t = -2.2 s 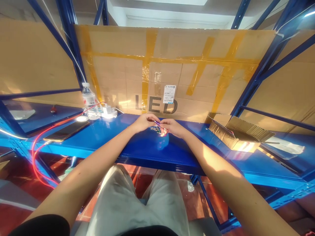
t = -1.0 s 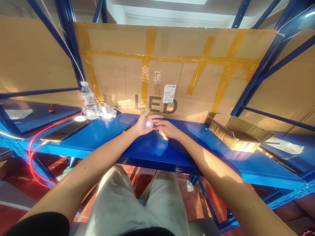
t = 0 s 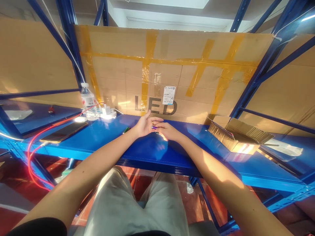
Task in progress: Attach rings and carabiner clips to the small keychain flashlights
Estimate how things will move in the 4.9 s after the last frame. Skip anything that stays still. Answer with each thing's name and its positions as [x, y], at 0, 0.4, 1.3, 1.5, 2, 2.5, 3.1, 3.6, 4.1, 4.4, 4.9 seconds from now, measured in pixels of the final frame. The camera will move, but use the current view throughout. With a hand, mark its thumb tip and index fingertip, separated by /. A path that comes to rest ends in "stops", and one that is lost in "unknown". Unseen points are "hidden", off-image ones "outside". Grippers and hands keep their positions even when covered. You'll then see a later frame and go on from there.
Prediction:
purple keychain flashlight: [155, 128] [155, 127] [155, 127] [155, 127] [155, 127] [155, 127] [155, 127] [156, 126] [161, 124] [157, 124] [155, 125]
left hand: [150, 109]/[163, 119] [150, 109]/[162, 119] [150, 109]/[163, 119] [150, 109]/[163, 119] [150, 109]/[163, 119] [150, 108]/[162, 119] [150, 109]/[162, 119] [148, 109]/[161, 117] [161, 123]/[160, 123] [155, 124]/[155, 125] [150, 126]/[150, 125]
right hand: [153, 130]/[150, 131] [155, 129]/[150, 129] [154, 129]/[150, 129] [154, 130]/[151, 130] [156, 129]/[151, 129] [156, 129]/[150, 128] [156, 129]/[150, 127] [156, 128]/[153, 131] [162, 126]/[162, 124] stops

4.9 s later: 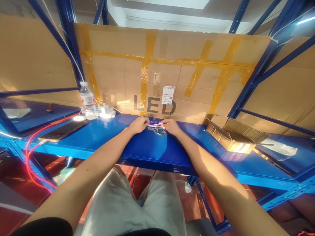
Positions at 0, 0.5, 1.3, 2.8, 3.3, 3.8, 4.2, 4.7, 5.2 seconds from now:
black keychain flashlight: hidden hidden hidden [153, 120] [147, 126] [147, 126] [146, 126] [146, 125] [148, 123]
left hand: [149, 125]/[149, 125] [147, 127]/[148, 126] [134, 128]/[133, 125] [158, 122]/[157, 122] [148, 129]/[149, 130] [148, 130]/[148, 131] [148, 132]/[147, 131] [147, 132]/[149, 130] [151, 125]/[152, 126]
right hand: [162, 125]/[159, 125] [161, 126]/[159, 128] [162, 129]/[162, 131] [155, 131]/[159, 132] [158, 133]/[157, 134] [158, 133]/[157, 133] stops

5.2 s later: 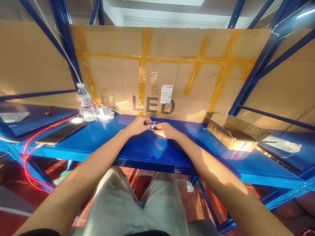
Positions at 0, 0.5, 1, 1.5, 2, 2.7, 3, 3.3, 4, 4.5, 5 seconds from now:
black keychain flashlight: [147, 123] [154, 127] [155, 127] [154, 127] [155, 126] [147, 121] [146, 125] [147, 126] [146, 125] [146, 126] [150, 122]
left hand: [150, 125]/[151, 126] [157, 127]/[156, 128] [158, 127]/[158, 127] [158, 127]/[158, 126] [158, 127]/[159, 125] [149, 121]/[152, 121] [146, 126]/[148, 127] [148, 129]/[151, 130] [149, 131]/[149, 130] [149, 131]/[150, 130] [155, 123]/[156, 124]
right hand: [155, 132]/[158, 134] [159, 128]/[161, 129] [160, 127]/[164, 127] [160, 127]/[164, 127] [159, 127]/[162, 128] [158, 126]/[157, 127] [155, 132]/[154, 132] [155, 134]/[152, 135] [156, 134]/[152, 135] [157, 133]/[154, 134] [160, 129]/[162, 130]

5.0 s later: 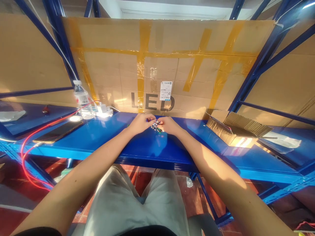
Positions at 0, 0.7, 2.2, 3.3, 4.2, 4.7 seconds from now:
left hand: [154, 121]/[156, 121] [156, 122]/[159, 123] [145, 123]/[149, 123] [147, 127]/[149, 128] [150, 121]/[151, 121] [155, 123]/[155, 124]
right hand: [160, 126]/[161, 127] [159, 125]/[163, 125] [152, 129]/[156, 130] [154, 134]/[153, 132] [155, 130]/[157, 130] [155, 129]/[158, 131]

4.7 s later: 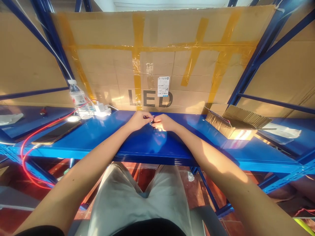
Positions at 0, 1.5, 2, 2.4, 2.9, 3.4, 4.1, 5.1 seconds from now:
black keychain flashlight: [147, 117] [146, 112] [149, 114] [149, 116] [150, 116] [152, 119] [155, 119] [151, 116]
small metal key ring: hidden hidden [154, 114] [154, 115] [154, 116] [156, 119] [158, 119] hidden
small carabiner clip: [153, 121] [154, 118] [156, 114] [156, 115] [156, 117] [158, 119] [160, 120] hidden
left hand: [153, 119]/[153, 121] [150, 114]/[149, 113] [152, 117]/[153, 115] [152, 117]/[153, 116] [151, 115]/[150, 120] [154, 118]/[154, 121] [156, 120]/[157, 122] [152, 116]/[153, 117]
right hand: [153, 126]/[157, 127] [157, 120]/[155, 121] [157, 114]/[157, 114] [156, 116]/[156, 116] [156, 117]/[156, 119] [157, 121]/[159, 122] [159, 122]/[162, 120] [158, 120]/[163, 121]

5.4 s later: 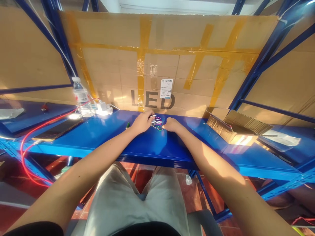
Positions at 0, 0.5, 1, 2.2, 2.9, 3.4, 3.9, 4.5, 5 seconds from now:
black keychain flashlight: [153, 115] [149, 118] [146, 119] [146, 120] [146, 121] [147, 122] [146, 118] [153, 117] [151, 122]
left hand: [153, 116]/[154, 117] [152, 119]/[153, 121] [150, 120]/[150, 123] [150, 122]/[147, 125] [151, 125]/[148, 128] [152, 126]/[149, 129] [150, 120]/[149, 121] [154, 111]/[153, 113] [145, 104]/[158, 110]
right hand: [162, 128]/[164, 127] [161, 120]/[161, 121] [156, 123]/[156, 123] [155, 125]/[154, 128] [155, 126]/[155, 130] [157, 128]/[156, 129] [162, 118]/[158, 118] [155, 122]/[155, 123] [151, 124]/[152, 127]

